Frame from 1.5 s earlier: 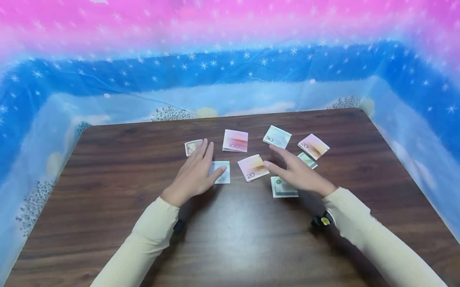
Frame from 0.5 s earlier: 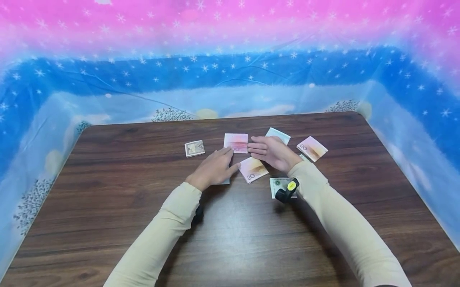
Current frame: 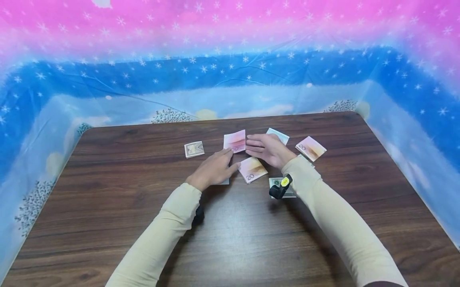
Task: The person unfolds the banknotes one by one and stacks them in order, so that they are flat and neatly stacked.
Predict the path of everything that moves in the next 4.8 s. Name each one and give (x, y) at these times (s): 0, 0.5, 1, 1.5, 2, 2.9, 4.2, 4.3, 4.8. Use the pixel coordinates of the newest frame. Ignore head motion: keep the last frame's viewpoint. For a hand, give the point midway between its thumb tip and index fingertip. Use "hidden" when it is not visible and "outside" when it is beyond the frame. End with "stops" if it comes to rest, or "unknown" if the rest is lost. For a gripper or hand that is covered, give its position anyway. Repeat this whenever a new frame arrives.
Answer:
pink 100 banknote: (235, 142) (238, 143) (242, 151) (239, 183) (235, 199) (236, 198) (245, 211) (245, 212) (244, 224)
left hand: (232, 156) (232, 155) (219, 156) (215, 180) (222, 196) (235, 199) (218, 204) (217, 204) (216, 212)
right hand: (244, 138) (242, 144) (248, 152) (247, 180) (245, 196) (232, 207) (252, 205) (252, 206) (255, 212)

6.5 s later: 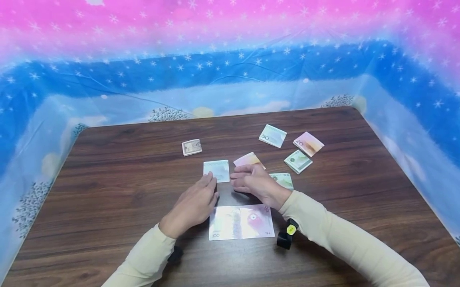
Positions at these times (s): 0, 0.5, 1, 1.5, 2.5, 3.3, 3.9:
green 50 banknote: (216, 171) (219, 173) (226, 176) (229, 179) (230, 171) (233, 180) (237, 183)
left hand: (213, 183) (216, 183) (221, 185) (211, 172) (225, 172) (219, 173) (215, 180)
right hand: (229, 175) (230, 172) (229, 172) (236, 175) (227, 179) (237, 177) (245, 177)

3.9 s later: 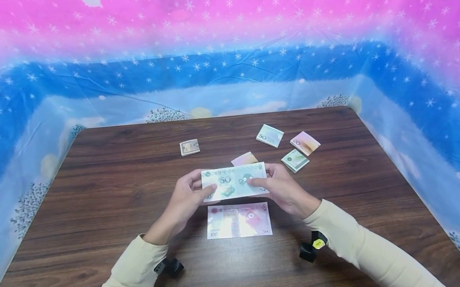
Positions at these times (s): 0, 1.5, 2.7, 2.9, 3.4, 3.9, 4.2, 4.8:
green 50 banknote: (234, 182) (240, 220) stops
green 50 banknote: (270, 136) (270, 136) (270, 136) (270, 136) (270, 136) (265, 139) (264, 137) (249, 157)
left hand: (213, 179) (218, 212) (204, 192) (202, 189) (202, 186) (203, 187) (204, 183) (207, 177)
right hand: (243, 176) (251, 210) (268, 159) (273, 144) (271, 139) (269, 137) (269, 132) (257, 150)

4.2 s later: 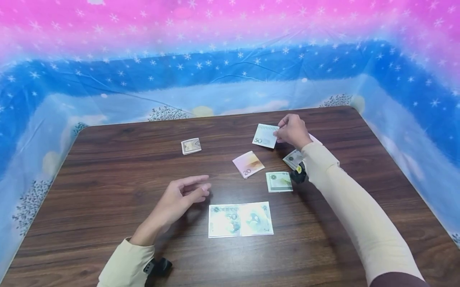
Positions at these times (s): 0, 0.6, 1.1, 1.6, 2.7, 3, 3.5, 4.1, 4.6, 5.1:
green 50 banknote: (266, 136) (251, 156) (233, 184) (231, 184) (234, 185) (238, 185) (239, 189) (239, 200) (240, 216) (240, 220)
left hand: (205, 182) (208, 176) (216, 178) (217, 178) (223, 177) (218, 177) (214, 181) (215, 192) (217, 204) (217, 209)
right hand: (270, 131) (258, 149) (241, 174) (235, 177) (236, 181) (242, 178) (245, 181) (253, 188) (252, 203) (253, 207)

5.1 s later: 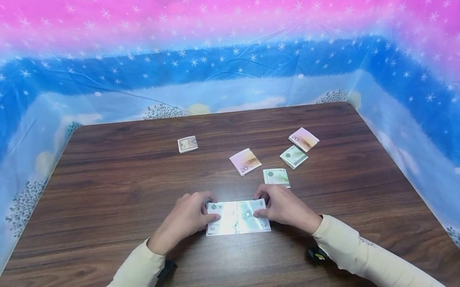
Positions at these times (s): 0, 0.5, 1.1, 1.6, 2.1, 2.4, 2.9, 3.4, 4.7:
pink-orange 20 banknote: (245, 162) (245, 162) (245, 162) (243, 162) (246, 162) (247, 161) (244, 164) (232, 178) (226, 178)
left hand: (214, 206) (214, 203) (205, 185) (203, 182) (205, 183) (205, 182) (208, 176) (214, 175) (217, 170)
right hand: (250, 205) (250, 201) (248, 164) (242, 155) (245, 156) (248, 151) (246, 154) (236, 166) (226, 176)

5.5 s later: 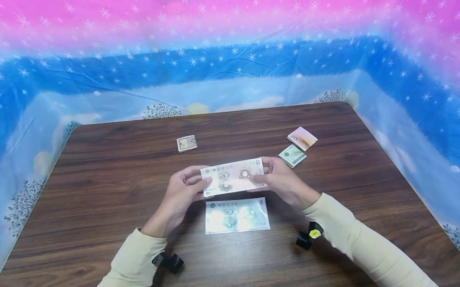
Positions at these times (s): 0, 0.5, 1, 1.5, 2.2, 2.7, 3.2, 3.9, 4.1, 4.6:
pink-orange 20 banknote: (234, 177) (237, 195) (237, 213) stops
pink-orange 20 banknote: (303, 139) (303, 139) (303, 139) (303, 139) (303, 139) (303, 139) (301, 138) (304, 136) (304, 136) (285, 130)
left hand: (207, 173) (212, 190) (213, 204) (213, 206) (209, 192) (204, 187) (204, 187) (204, 189) (204, 189) (206, 179)
right hand: (244, 171) (249, 183) (249, 202) (249, 204) (268, 172) (299, 142) (300, 142) (303, 139) (308, 135) (290, 129)

